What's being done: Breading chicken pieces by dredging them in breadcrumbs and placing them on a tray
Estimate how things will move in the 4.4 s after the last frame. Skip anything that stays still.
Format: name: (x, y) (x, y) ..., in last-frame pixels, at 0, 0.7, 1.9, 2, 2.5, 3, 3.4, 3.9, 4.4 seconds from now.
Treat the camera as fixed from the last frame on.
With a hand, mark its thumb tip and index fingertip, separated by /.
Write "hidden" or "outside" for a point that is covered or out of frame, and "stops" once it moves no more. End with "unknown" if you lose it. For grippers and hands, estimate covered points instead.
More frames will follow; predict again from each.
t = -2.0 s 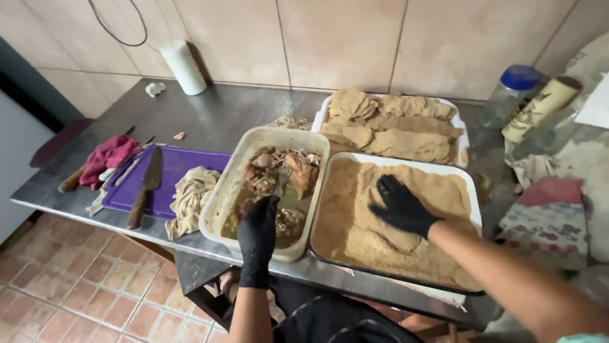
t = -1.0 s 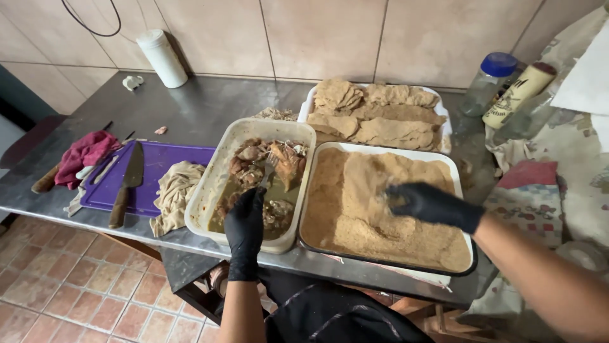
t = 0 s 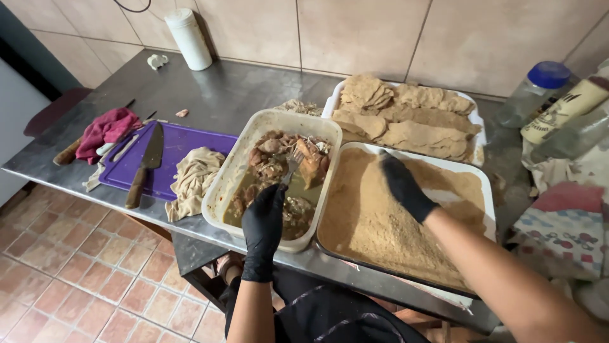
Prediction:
flat chicken cutlet: hidden hidden (400, 205) (399, 210) (392, 233) (399, 227) (405, 223) (411, 217) (397, 182)
right hand: (383, 170)/(380, 155) (354, 215)/(363, 183) (427, 227)/(421, 213) (404, 245)/(394, 225) (373, 226)/(368, 212) (377, 200)/(383, 172) (385, 218)/(386, 189) (385, 196)/(400, 183) (414, 193)/(413, 177)

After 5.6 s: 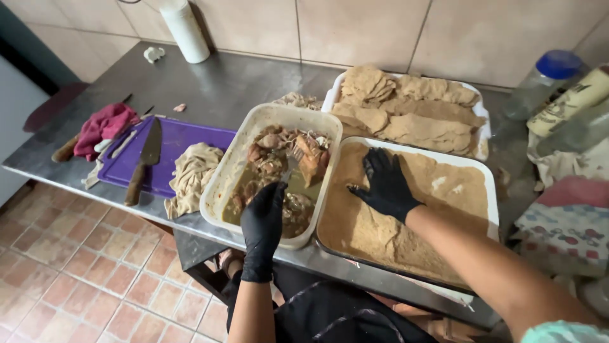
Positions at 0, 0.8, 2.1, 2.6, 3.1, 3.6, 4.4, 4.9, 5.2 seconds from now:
metal fork: (290, 169) (290, 165) (289, 165) (290, 161) (285, 156) (324, 126) (400, 181) (371, 224) (359, 236)
flat chicken cutlet: (383, 217) (382, 211) (414, 91) (425, 124) stops
chicken fillet: (308, 158) (309, 157) (310, 154) (309, 152) (306, 154) (340, 127) (374, 179) (389, 203) (383, 196)
left hand: (284, 184)/(280, 183) (284, 186)/(278, 181) (280, 187)/(279, 182) (280, 186)/(276, 177) (277, 180)/(276, 172) (314, 157)/(309, 147) (389, 204)/(389, 194) (360, 251)/(363, 240) (346, 271)/(349, 261)
right hand: (352, 191)/(365, 160) (367, 187)/(371, 165) (431, 73)/(441, 81) (456, 111)/(463, 117) (365, 216)/(362, 186) (392, 216)/(394, 200) (439, 182)/(441, 177) (401, 179)/(416, 173) (395, 181)/(407, 169)

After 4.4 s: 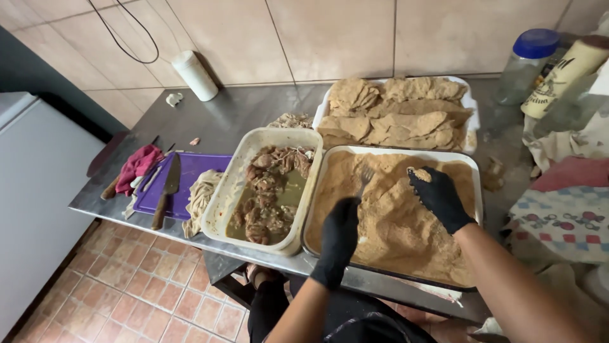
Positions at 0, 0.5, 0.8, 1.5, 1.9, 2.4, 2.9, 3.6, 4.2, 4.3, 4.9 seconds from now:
metal fork: (364, 185) (349, 228) (332, 239) (253, 230) (231, 216) hidden hidden hidden hidden hidden hidden
chicken fillet: (342, 186) (367, 206) (360, 200) (360, 200) (360, 200) hidden hidden hidden hidden hidden hidden
left hand: (354, 208)/(356, 198) (339, 253)/(344, 243) (319, 273)/(326, 264) (251, 279)/(252, 268) (227, 234)/(228, 223) (226, 193)/(233, 195) (222, 214)/(227, 215) (226, 189)/(230, 188) (222, 192)/(226, 191) (227, 186)/(231, 186) (254, 193)/(257, 195)
right hand: (409, 181)/(412, 175) (374, 182)/(393, 174) (369, 185)/(384, 171) (370, 232)/(380, 191) (386, 208)/(377, 193) (340, 209)/(341, 178) stops

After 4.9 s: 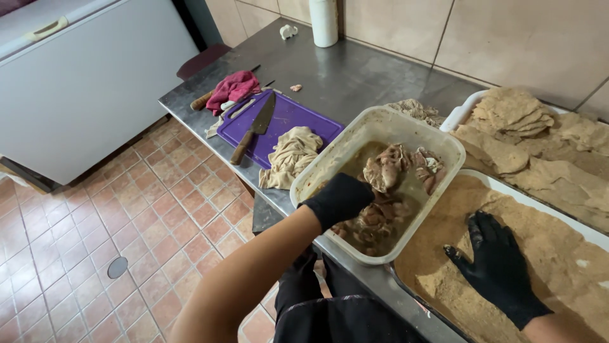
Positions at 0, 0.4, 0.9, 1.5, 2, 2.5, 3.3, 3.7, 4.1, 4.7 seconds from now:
metal fork: hidden hidden hidden (373, 175) hidden hidden (376, 185) stops
chicken fillet: hidden hidden hidden hidden hidden hidden (495, 254) (512, 273) (503, 261) (504, 274)
long pink chicken piece: hidden hidden (401, 198) (409, 172) (388, 199) (403, 190) (403, 175) (402, 176) (401, 180) (401, 174)
left hand: (353, 182)/(355, 184) (367, 164)/(368, 160) (367, 196)/(371, 196) (354, 172)/(364, 177) (346, 190)/(347, 195) (361, 192)/(372, 195) (372, 196)/(370, 188) (373, 198)/(367, 190) stops
right hand: (450, 250)/(469, 217) (449, 249)/(470, 216) (448, 249)/(469, 217) (446, 249)/(468, 217) (446, 250)/(468, 218) (445, 248)/(466, 218) (478, 236)/(491, 222) (492, 258)/(503, 231) (474, 290)/(485, 265) (481, 247)/(482, 227)

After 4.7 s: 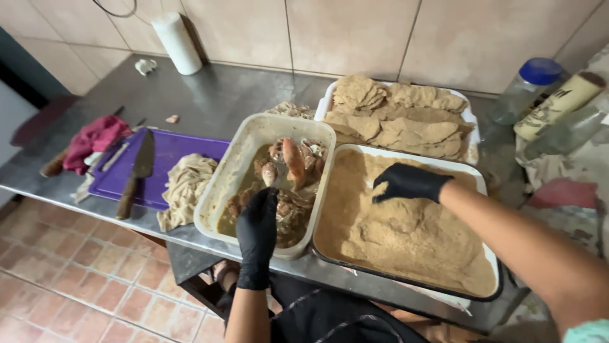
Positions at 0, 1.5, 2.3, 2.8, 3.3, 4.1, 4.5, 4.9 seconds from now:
chicken fillet: (398, 212) (394, 201) (388, 207) (384, 210) (392, 209) (373, 207) stops
right hand: (376, 198)/(373, 183) (401, 211)/(403, 190) (390, 193)/(383, 173) (351, 201)/(356, 175) (373, 181)/(389, 170) (402, 230)/(405, 194) (368, 177)/(367, 159) (336, 208)/(346, 176)

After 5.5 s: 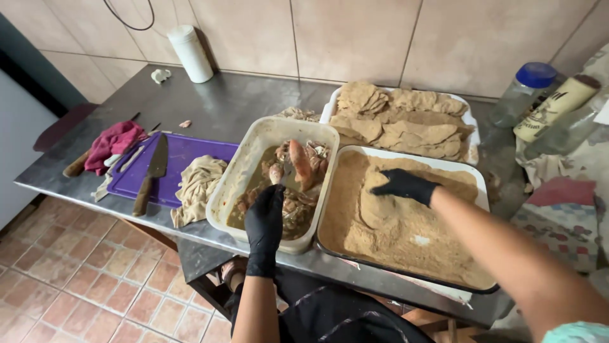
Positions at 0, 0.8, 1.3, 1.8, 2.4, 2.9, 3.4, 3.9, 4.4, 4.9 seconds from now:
chicken fillet: (381, 202) (407, 198) (402, 205) (398, 211) (410, 209) (384, 201) (383, 203) (382, 206) (392, 204) (380, 214)
right hand: (371, 191)/(378, 175) (334, 244)/(330, 215) (388, 193)/(392, 170) (384, 205)/(389, 179) (402, 192)/(410, 178) (456, 203)/(462, 194) (366, 185)/(373, 168) (357, 193)/(369, 172) (374, 200)/(380, 182) (379, 250)/(380, 195)

